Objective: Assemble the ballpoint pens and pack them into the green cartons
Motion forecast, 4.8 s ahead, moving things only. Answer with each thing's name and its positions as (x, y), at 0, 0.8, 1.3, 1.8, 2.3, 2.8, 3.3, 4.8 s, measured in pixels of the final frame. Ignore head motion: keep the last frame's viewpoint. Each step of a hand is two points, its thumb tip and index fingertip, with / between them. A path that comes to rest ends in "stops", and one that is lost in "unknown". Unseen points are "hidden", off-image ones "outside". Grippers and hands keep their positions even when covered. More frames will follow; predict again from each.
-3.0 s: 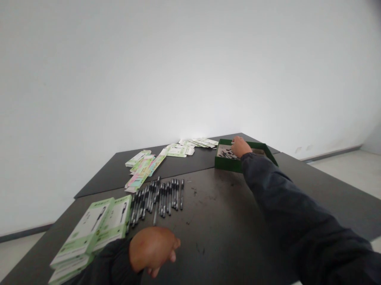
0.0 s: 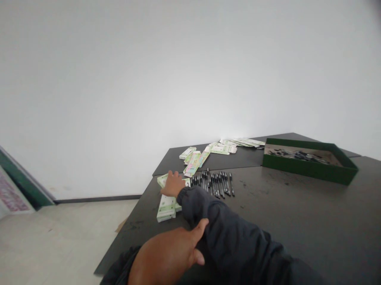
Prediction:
green and white pen carton: hidden (241, 185) (229, 196) (233, 195) (237, 203) (235, 218) (230, 229) (226, 200)
left hand: (198, 257)/(206, 222) (239, 202)/(229, 177) (236, 204)/(226, 181) (244, 212)/(232, 183) (238, 211)/(223, 180) (247, 219)/(241, 198) (236, 224)/(234, 208) (235, 192)/(224, 175)

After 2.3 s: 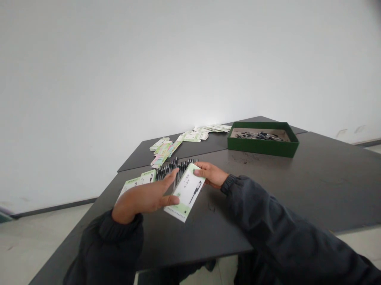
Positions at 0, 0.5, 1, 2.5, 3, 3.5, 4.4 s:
green and white pen carton: (186, 192) (184, 206) (180, 217) (178, 189) (177, 191) stops
left hand: (179, 200)/(175, 169) (191, 206)/(195, 185) (183, 212)/(189, 195) (187, 181)/(181, 165) (184, 182)/(179, 166) (182, 186)/(180, 168) (174, 191)/(179, 176)
right hand: (194, 173)/(190, 172) (189, 175)/(193, 186) (187, 182)/(189, 185) (192, 162)/(192, 164) (188, 162)/(188, 164) (187, 163)/(186, 162) (195, 165)/(200, 166)

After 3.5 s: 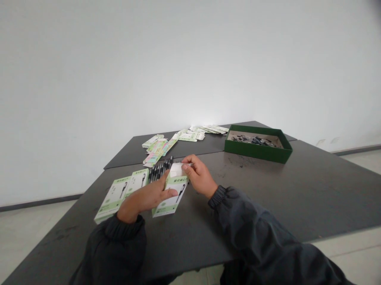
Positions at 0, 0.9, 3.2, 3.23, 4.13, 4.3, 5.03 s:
green and white pen carton: (171, 194) (170, 194) hidden hidden (180, 201) stops
black ballpoint pen: hidden (192, 173) (177, 171) (177, 171) (178, 173) (177, 175) hidden
left hand: (178, 191)/(176, 170) (169, 195)/(175, 178) unknown
right hand: (185, 166)/(183, 165) (191, 166)/(195, 167) (180, 179)/(170, 166) (180, 179)/(171, 166) (180, 177)/(175, 171) (178, 179)/(178, 176) (182, 188)/(177, 175)

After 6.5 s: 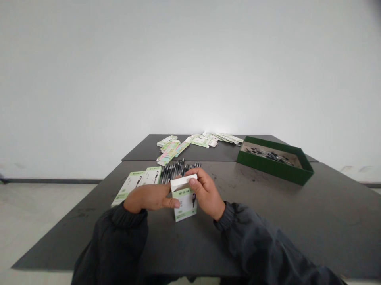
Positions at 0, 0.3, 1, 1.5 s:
left hand: (181, 205)/(180, 205) (179, 205)/(179, 203) (178, 203)/(183, 184) (178, 205)/(178, 176)
right hand: (191, 180)/(187, 177) (193, 184)/(188, 173) (208, 172)/(201, 168) (194, 188)/(194, 180)

